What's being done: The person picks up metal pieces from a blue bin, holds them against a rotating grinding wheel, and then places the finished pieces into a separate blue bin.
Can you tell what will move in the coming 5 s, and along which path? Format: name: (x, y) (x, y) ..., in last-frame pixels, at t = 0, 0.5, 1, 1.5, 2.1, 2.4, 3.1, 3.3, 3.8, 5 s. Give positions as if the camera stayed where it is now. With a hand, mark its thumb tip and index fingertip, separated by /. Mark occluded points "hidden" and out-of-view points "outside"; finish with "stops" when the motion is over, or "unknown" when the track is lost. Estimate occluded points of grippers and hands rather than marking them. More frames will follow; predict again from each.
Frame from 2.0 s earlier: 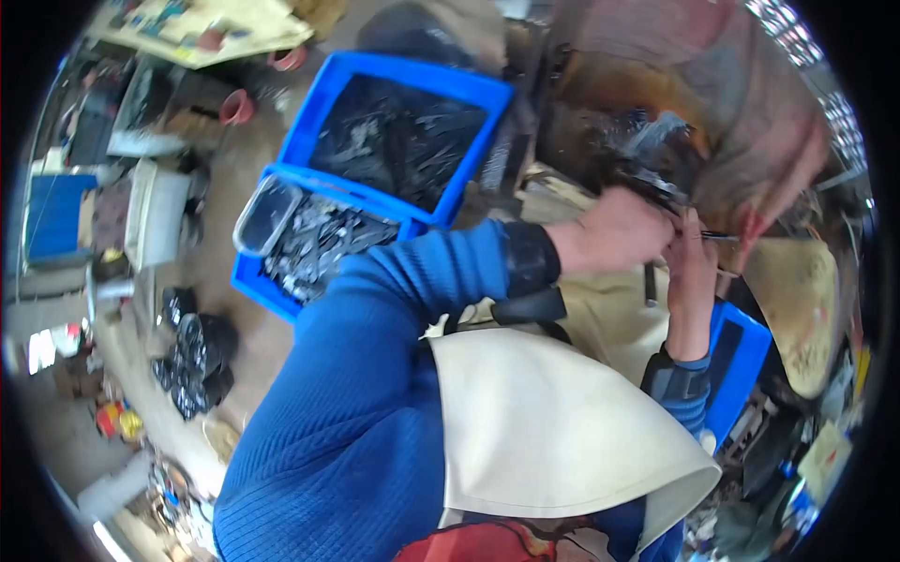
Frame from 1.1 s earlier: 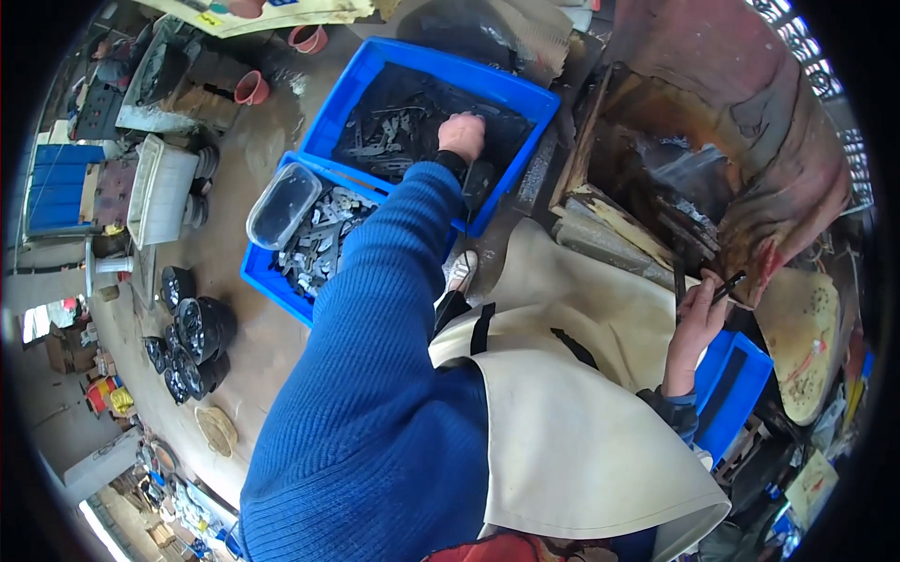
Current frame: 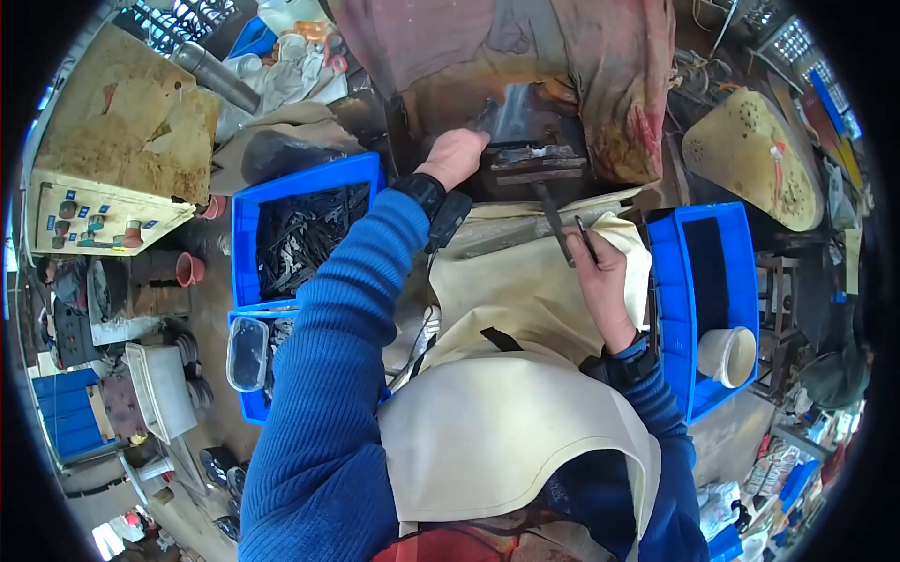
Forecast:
metal grinding jig with lever handle: (539, 171) (538, 171) (538, 167) (511, 130) (513, 98) (523, 111) stops
bunch of thin dark metal blades: (586, 240) (564, 265) (560, 263) (542, 93) outside outside (571, 130) stops
flat dark metal blade: (482, 117) (514, 146) (520, 145) hidden hidden hidden hidden hidden hidden hidden
left hand: (473, 151)/(480, 149) (470, 155)/(488, 147) (477, 156)/(495, 148) (419, 198)/(428, 178) (369, 312)/(374, 297) (362, 323)/(366, 309) (316, 359)/(317, 352) (325, 347)/(325, 342) (357, 346)/(352, 341) (305, 286)/(298, 285)
right hand: (575, 238)/(571, 232) (558, 269)/(562, 248) (564, 271)/(561, 247) (553, 97)/(563, 80) (523, 8)/outside (530, 3)/outside (571, 141)/(579, 137) (568, 143)/(575, 138) stops

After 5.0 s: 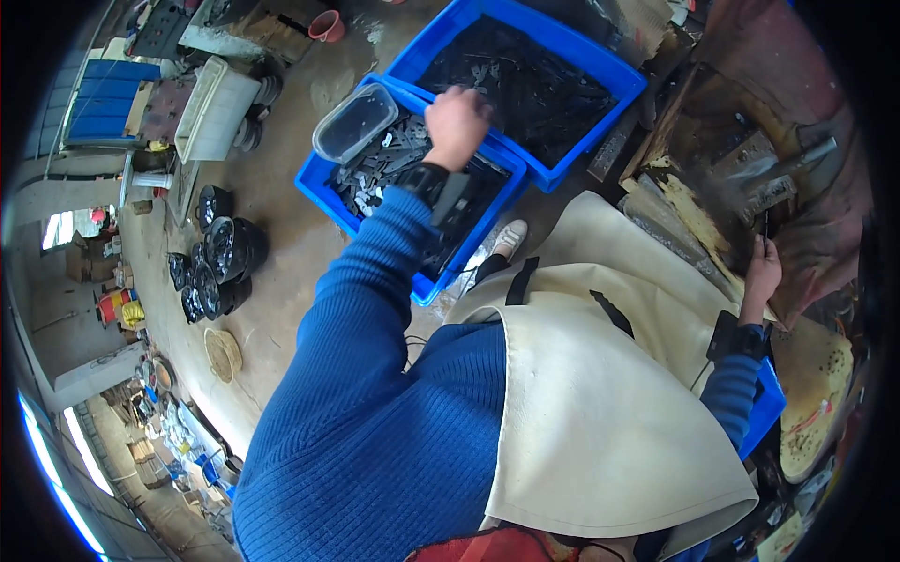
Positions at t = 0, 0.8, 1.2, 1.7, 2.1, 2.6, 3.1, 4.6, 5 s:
metal grinding jig with lever handle: (759, 177) (759, 177) (759, 177) (759, 177) (759, 177) (745, 173) (756, 182) (766, 178) (773, 193)
bunch of thin dark metal blades: (766, 229) (762, 225) (762, 219) (763, 216) (807, 215) (819, 144) (827, 131) (826, 127) (837, 145)
flat dark metal blade: hidden hidden (550, 70) (725, 138) (712, 154) (717, 157) (720, 160) (713, 165) (727, 172)
left hand: (485, 112)/(478, 106) (472, 104)/(464, 105) (534, 78)/(537, 66) (693, 154)/(708, 157) (692, 157)/(697, 159) (695, 170)/(702, 170) (697, 172)/(710, 171) (688, 187)/(683, 185) (701, 190)/(707, 186)
right hand: (760, 237)/(762, 237) (756, 236)/(752, 247) (753, 233)/(749, 240) (752, 232)/(749, 235) (801, 219)/(795, 225) (817, 156)/(812, 157) (819, 130)/(825, 138) (823, 128)/(828, 141) (831, 140)/(835, 149)

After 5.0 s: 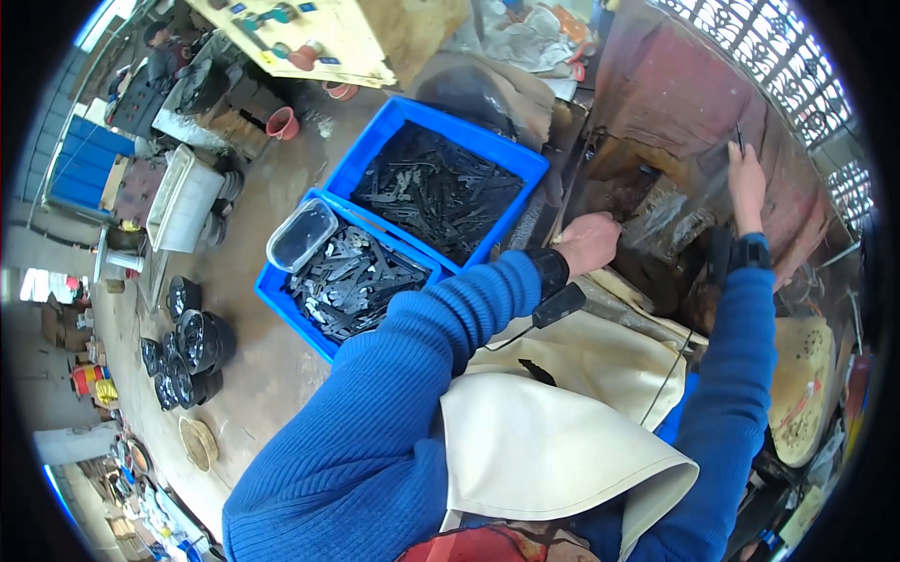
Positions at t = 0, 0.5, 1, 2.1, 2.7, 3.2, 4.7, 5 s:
metal grinding jig with lever handle: (679, 221) (684, 281) (694, 294) (694, 294) (694, 294) (694, 294) (667, 228) (666, 212)
bunch of thin dark metal blades: (740, 140) (659, 342) (703, 326) (715, 283) (703, 267) (706, 273) (728, 175) (731, 143)
flat dark metal blade: hidden (660, 252) (647, 249) (685, 283) hidden hidden hidden hidden
flat dark metal blade: (629, 219) (646, 226) (643, 230) hidden (643, 215) (645, 239) hidden hidden
left hand: (605, 244)/(611, 239) (622, 216)/(631, 212) (610, 228)/(606, 229) (660, 295)/(652, 292) (622, 215)/(635, 210) (618, 228)/(633, 230) (598, 236)/(604, 232) (605, 234)/(607, 231)
right hand: (731, 140)/(740, 145) (651, 338)/(658, 333) (682, 336)/(675, 327) (706, 284)/(704, 267) (699, 277)/(699, 275) (697, 279)/(701, 279) (714, 177)/(732, 183) (720, 142)/(737, 142)

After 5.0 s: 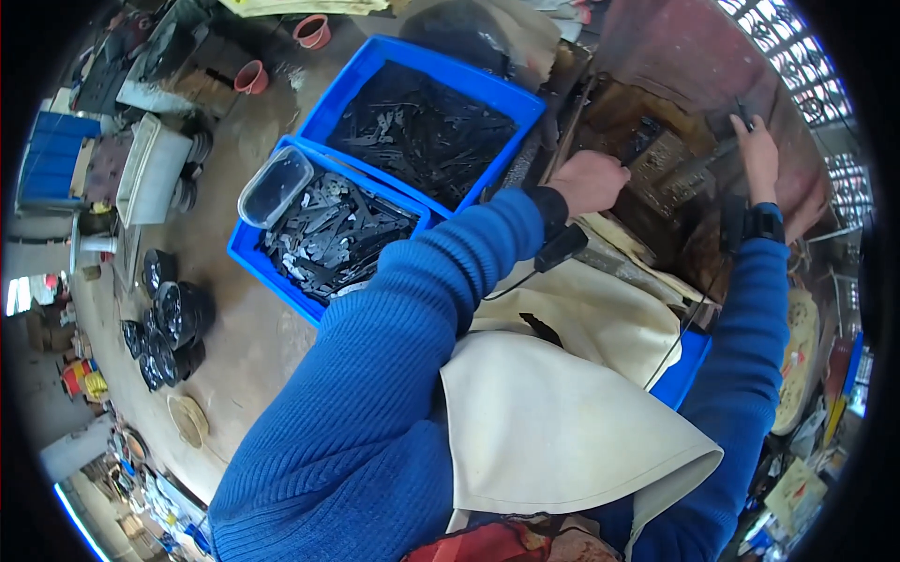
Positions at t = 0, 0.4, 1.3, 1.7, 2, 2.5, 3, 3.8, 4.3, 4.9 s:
bunch of thin dark metal blades: (744, 115) (743, 108) (701, 231) (708, 232) (707, 242) (707, 242) (704, 245) (718, 234) (756, 189) (733, 105)
flat dark metal blade: hidden hidden hidden hidden hidden hidden hidden (609, 141) (623, 151) (616, 161)
left hand: (612, 186)/(613, 183) (614, 187)/(612, 186) (602, 184)/(614, 178) (394, 144)/(403, 135) (432, 164)/(436, 159) (428, 162)/(434, 158) (430, 167)/(439, 163) (573, 163)/(590, 160) (601, 175)/(606, 176) (597, 182)/(596, 183)
right hand: (734, 113)/(750, 116) (732, 106)/(749, 110) (696, 241)/(700, 241) (702, 236)/(706, 241) (700, 243)/(705, 249) (701, 246)/(706, 252) (699, 248)/(704, 254) (705, 246)/(700, 234) (740, 194)/(738, 190) (730, 110)/(739, 115)

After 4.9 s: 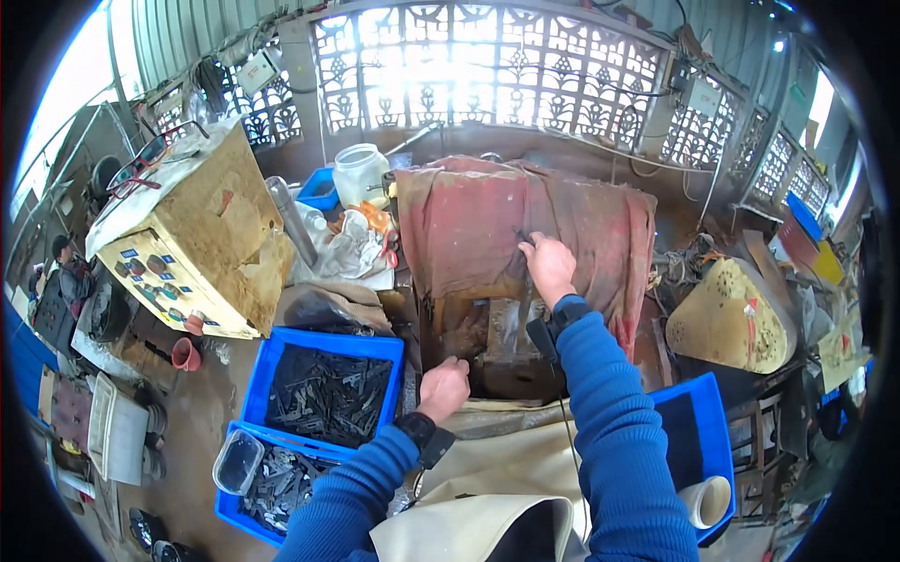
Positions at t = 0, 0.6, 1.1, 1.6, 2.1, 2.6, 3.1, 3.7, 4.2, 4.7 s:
metal grinding jig with lever handle: (517, 326) (520, 326) (519, 328) (518, 327) (514, 317) (517, 336) (534, 372) (534, 379) stops
bunch of thin dark metal blades: (526, 239) (522, 235) (521, 235) (521, 238) (522, 235) (533, 243) (543, 417) (557, 432) (565, 359) (572, 359)
flat dark metal blade: hidden hidden hidden hidden hidden hidden (524, 355) (518, 357) (546, 383) hidden
flat dark metal blade: (468, 351) (470, 353) (468, 354) (470, 357) (474, 353) (478, 349) (507, 343) (505, 347) (522, 361) (519, 364)
left hand: (463, 375)/(463, 376) (463, 374)/(464, 374) (463, 376)/(463, 377) (465, 380)/(464, 380) (467, 381)/(466, 381) (461, 372)/(470, 367) (476, 349)/(485, 342) (479, 361)/(476, 362) (515, 379)/(508, 379) (496, 383)/(508, 371)
right hand: (525, 246)/(536, 240) (525, 245)/(537, 244) (523, 244)/(536, 244) (525, 249)/(537, 247) (527, 245)/(538, 245) (534, 256)/(546, 256) (547, 422)/(551, 414) (550, 437)/(553, 430) (552, 363)/(549, 355) (562, 373)/(560, 366)

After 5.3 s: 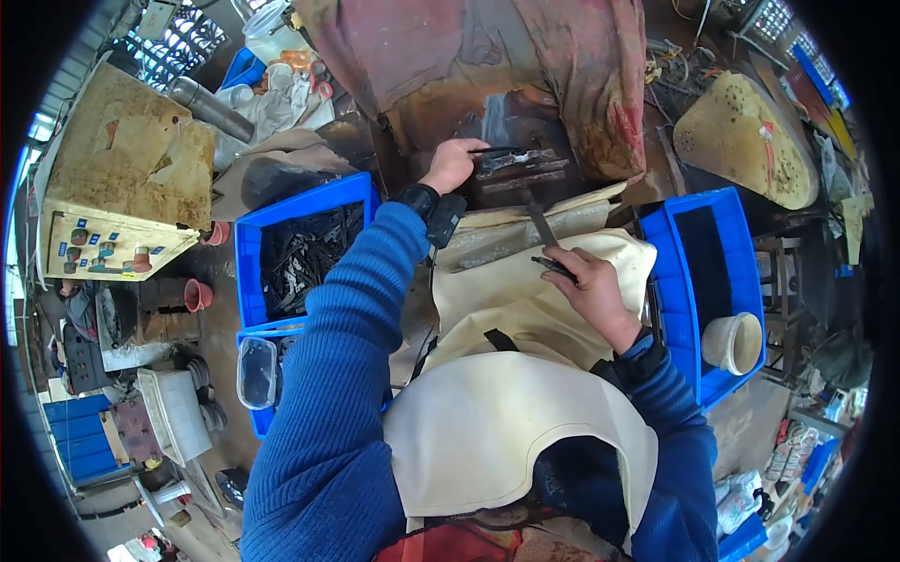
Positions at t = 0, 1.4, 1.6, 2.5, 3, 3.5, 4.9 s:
metal grinding jig with lever handle: (520, 171) (497, 127) (501, 124) (493, 126) stops
bunch of thin dark metal blades: (555, 268) (512, 11) (511, 8) (560, 149) (557, 151) (530, 153) (539, 151)
flat dark metal blade: hidden hidden hidden hidden (333, 232) hidden (450, 156)
left hand: (472, 159)/(488, 150) (305, 279)/(307, 271) (323, 285)/(326, 277) (371, 244)/(372, 239) (343, 243)/(340, 240) (350, 283)/(349, 279) (437, 184)/(447, 175)
right hand: (548, 277)/(553, 257) (502, 24)/(517, 12) (502, 20)/(514, 7) (556, 153)/(560, 145) (552, 157)/(556, 149) (546, 160)/(555, 160) (543, 172)/(541, 173)

